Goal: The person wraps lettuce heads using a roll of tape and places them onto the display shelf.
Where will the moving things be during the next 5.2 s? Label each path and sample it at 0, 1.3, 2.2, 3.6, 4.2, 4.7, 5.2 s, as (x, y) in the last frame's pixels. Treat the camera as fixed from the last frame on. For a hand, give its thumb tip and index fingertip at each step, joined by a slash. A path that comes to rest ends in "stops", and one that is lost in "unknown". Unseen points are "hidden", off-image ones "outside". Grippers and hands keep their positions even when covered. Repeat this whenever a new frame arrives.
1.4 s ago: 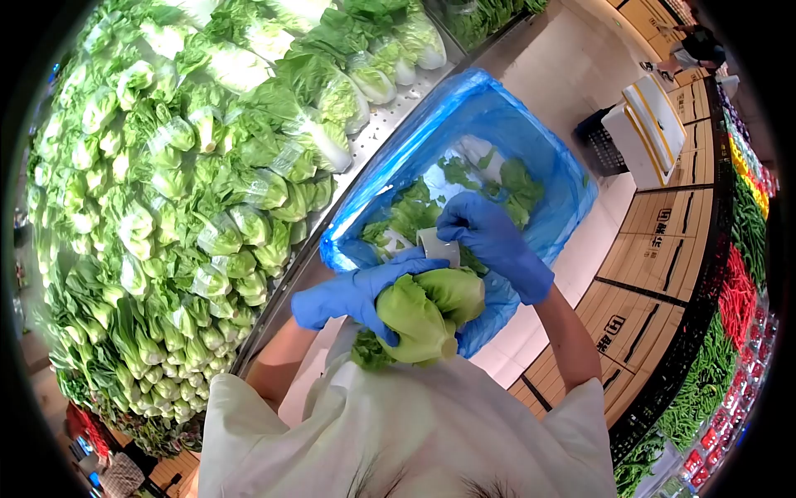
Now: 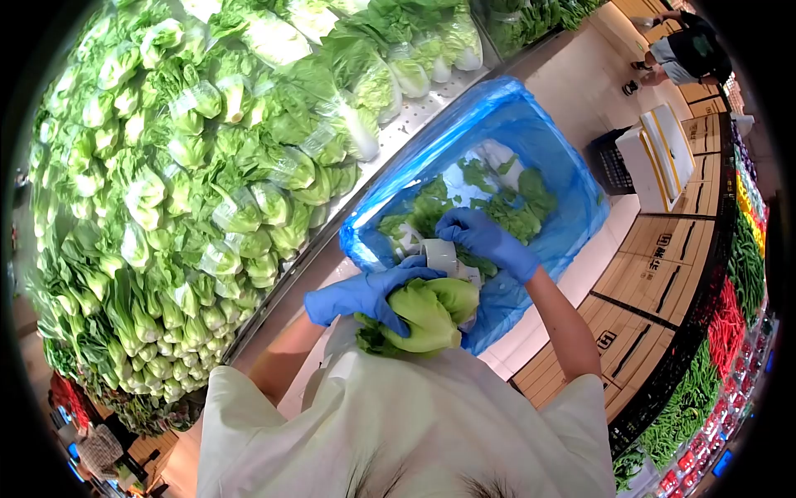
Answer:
bunch of two lettuce heads: (420, 316) (413, 235) (333, 231) (331, 305) (329, 234) (344, 208) (343, 191)
roll of clear tape: (439, 256) (438, 276) (415, 232) (394, 261) (407, 249) (356, 241) (361, 220)
left hand: (404, 342)/(438, 274) (419, 243)/(401, 209) (309, 251)/(320, 208) (305, 292)/(331, 260) (311, 228)/(333, 203) (348, 222)/(322, 180) (354, 205)/(306, 168)
right hand: (441, 236)/(439, 230) (439, 285)/(441, 259) (415, 250)/(426, 223) (374, 253)/(372, 237) (384, 251)/(388, 235) (338, 243)/(349, 235) (351, 211)/(363, 216)

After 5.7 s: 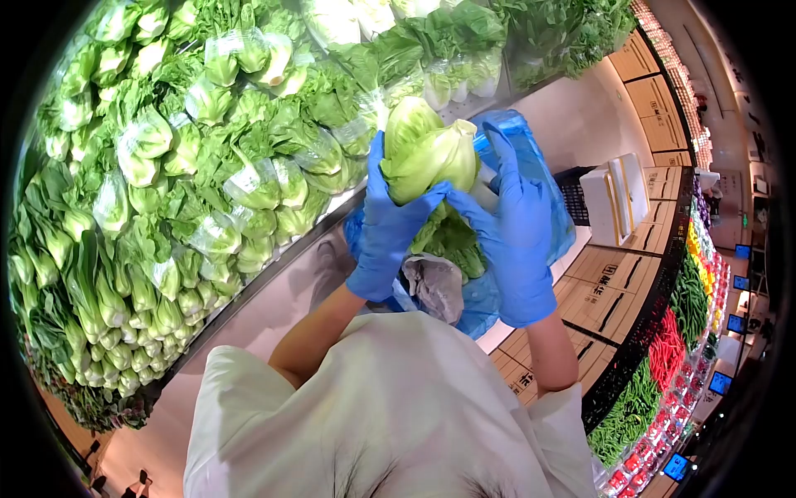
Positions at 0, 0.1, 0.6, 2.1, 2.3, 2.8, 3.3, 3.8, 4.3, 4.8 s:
bunch of two lettuce heads: (430, 174) (433, 178) (437, 202) (446, 299) (450, 299) (450, 290) (428, 275) (424, 252) (450, 317) (450, 299)
roll of clear tape: (483, 205) (480, 213) (477, 233) (446, 254) (455, 243) (486, 227) (502, 251) (475, 308) (456, 270) (484, 233)
left hand: (443, 186)/(385, 137) (440, 198)/(392, 143) (439, 207)/(423, 173) (458, 289)/(457, 269) (459, 309)/(460, 270) (473, 301)/(458, 255) (449, 245)/(455, 229) (429, 224)/(435, 225) (460, 319)/(464, 289) (474, 299)/(478, 251)
right hand: (452, 189)/(489, 140) (447, 208)/(480, 161) (444, 230)/(480, 168) (464, 274)/(447, 262) (474, 251)/(452, 250) (505, 245)/(479, 224) (519, 283)/(483, 245) (470, 333)/(464, 322) (471, 285)/(451, 273) (497, 256)/(468, 235)

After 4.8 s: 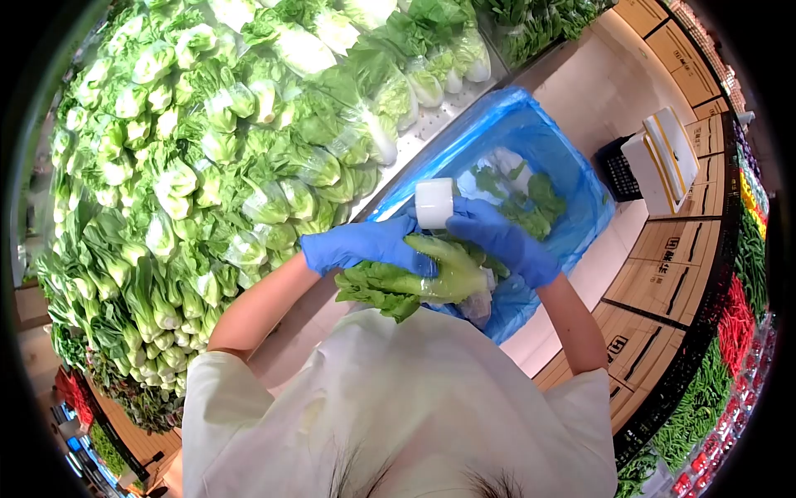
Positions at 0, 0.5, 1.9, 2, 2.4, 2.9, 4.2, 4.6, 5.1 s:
bunch of two lettuce heads: (415, 276) (393, 234) (389, 246) (391, 239) (368, 254) (367, 261) (413, 248) (306, 242) (119, 159)
roll of clear tape: (434, 203) (435, 261) (438, 268) (449, 268) (455, 271) (465, 249) (466, 209) (440, 207) (338, 173)
left hand: (434, 273)/(449, 226) (400, 214)/(411, 214) (390, 224)/(410, 215) (387, 226)/(401, 207) (374, 233)/(388, 214) (377, 247)/(389, 225) (344, 224)/(391, 195) (259, 223)/(306, 199) (124, 177)/(107, 159)
right hand: (445, 223)/(425, 210) (441, 286)/(425, 242) (438, 287)/(426, 241) (442, 288)/(437, 246) (455, 306)/(456, 253) (474, 250)/(459, 212) (468, 230)/(458, 206) (433, 224)/(434, 177) (332, 193)/(327, 147)

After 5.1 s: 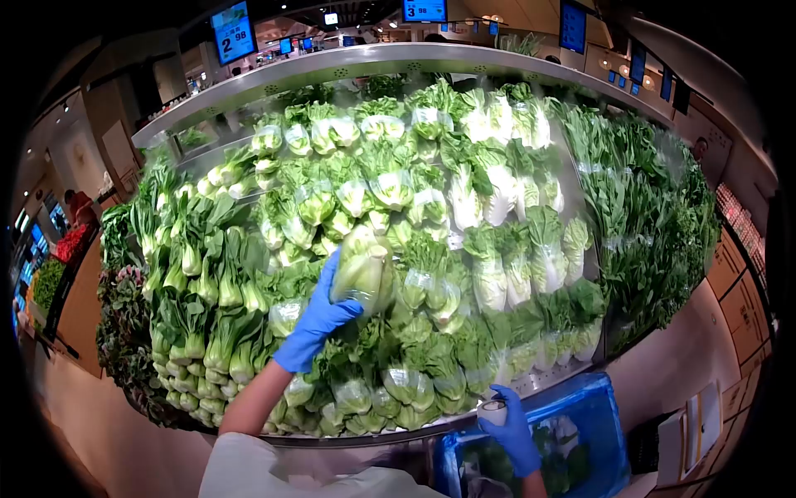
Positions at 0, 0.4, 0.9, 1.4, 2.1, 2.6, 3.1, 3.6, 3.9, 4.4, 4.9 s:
bunch of two lettuce heads: (364, 274) (317, 159) (376, 92) (388, 98) (398, 104) (396, 98) (386, 97) (379, 96) (382, 97) (383, 95) (390, 96)
roll of clear tape: (493, 411) (469, 353) (460, 287) (466, 284) (588, 322) (562, 270) (486, 259) (474, 261) (486, 272) (529, 336) (556, 392)
left hand: (367, 300)/(344, 252) (302, 175)/(305, 137) (368, 101)/(403, 85) (403, 129)/(408, 94) (390, 134)/(411, 101) (385, 109)/(404, 94) (406, 125)/(408, 91) (405, 115)/(401, 87) (401, 113)/(401, 89) (409, 111)/(403, 89) (496, 176)/(489, 154)
right hand: (481, 421)/(495, 389) (457, 362)/(470, 329) (449, 299)/(460, 267) (454, 293)/(466, 268) (615, 308)/(645, 301) (542, 297)/(576, 263) (476, 280)/(485, 243) (469, 279)/(476, 244) (478, 291)/(491, 253) (514, 349)/(537, 315) (539, 404)/(570, 370)

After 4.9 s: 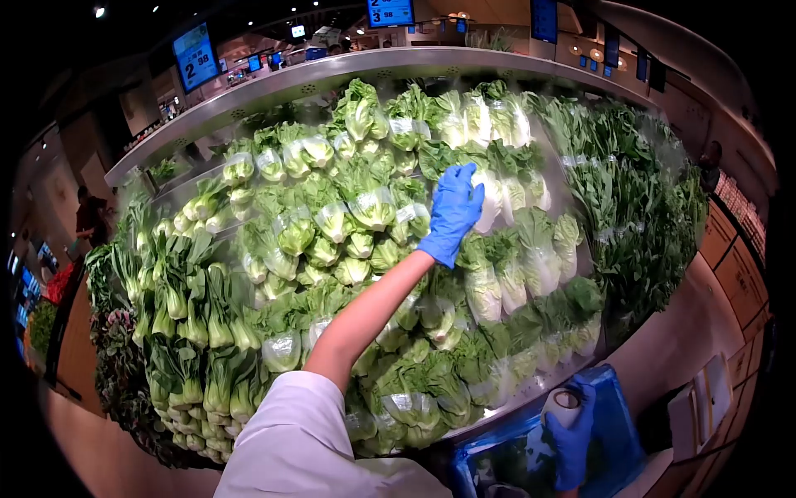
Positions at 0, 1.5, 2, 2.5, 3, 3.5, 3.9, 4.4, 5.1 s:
roll of clear tape: (563, 406) outside outside outside (536, 494) (542, 492) stops
leafy lettuce head: hidden hidden (568, 461) (560, 459) (573, 454) (566, 429) (549, 435) (549, 464) (549, 453)
left hand: (482, 188)/(472, 165) (580, 489)/(589, 483) (561, 454)/(581, 452) (564, 448)/(566, 440) (578, 436)/(570, 436) (565, 414)/(558, 409) (547, 422)/(545, 411) (577, 430)/(572, 428) (545, 450)/(542, 439)
right hand: (547, 419)/(575, 381) outside outside (538, 497)/(550, 496) (542, 492)/(552, 487) (561, 479)/(559, 482) (554, 456)/(567, 448) (561, 473)/(553, 458) (573, 485)/(580, 468)

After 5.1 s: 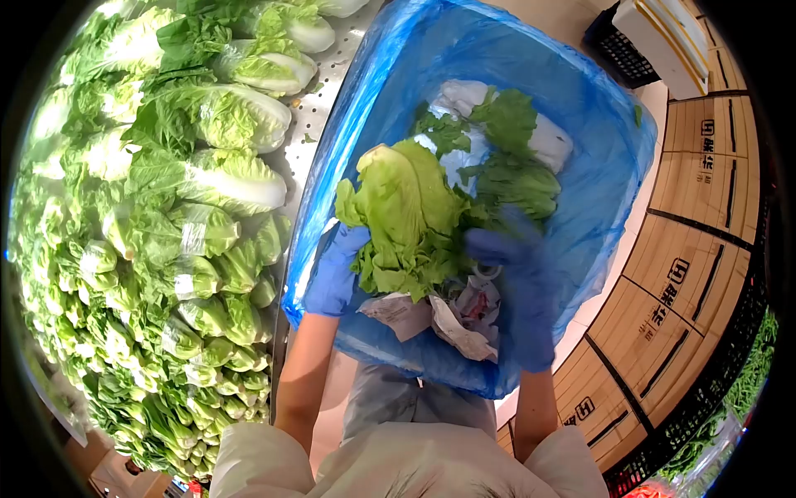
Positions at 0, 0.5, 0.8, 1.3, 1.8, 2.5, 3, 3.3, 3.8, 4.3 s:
leafy lettuce head: (403, 218) (458, 261) (449, 275) (437, 271) (453, 238) (422, 268) (405, 258) (409, 261) (406, 238) (378, 239)
left hand: (372, 231)/(372, 198) (396, 251)/(403, 205) (447, 250)/(463, 185) (427, 187)/(432, 159) (448, 267)/(399, 167) (373, 235)/(395, 203) (353, 226)/(367, 191) (356, 235)/(368, 198) (381, 225)/(373, 187) (292, 240)/(312, 210)
right hand: (494, 285)/(501, 212) (479, 279)/(481, 197) (469, 292)/(455, 200) (453, 291)/(446, 195) (452, 269)/(489, 178) (489, 238)/(494, 203) (448, 270)/(458, 247) (453, 262)/(456, 248) (465, 243)/(467, 234) (543, 183)/(564, 146)

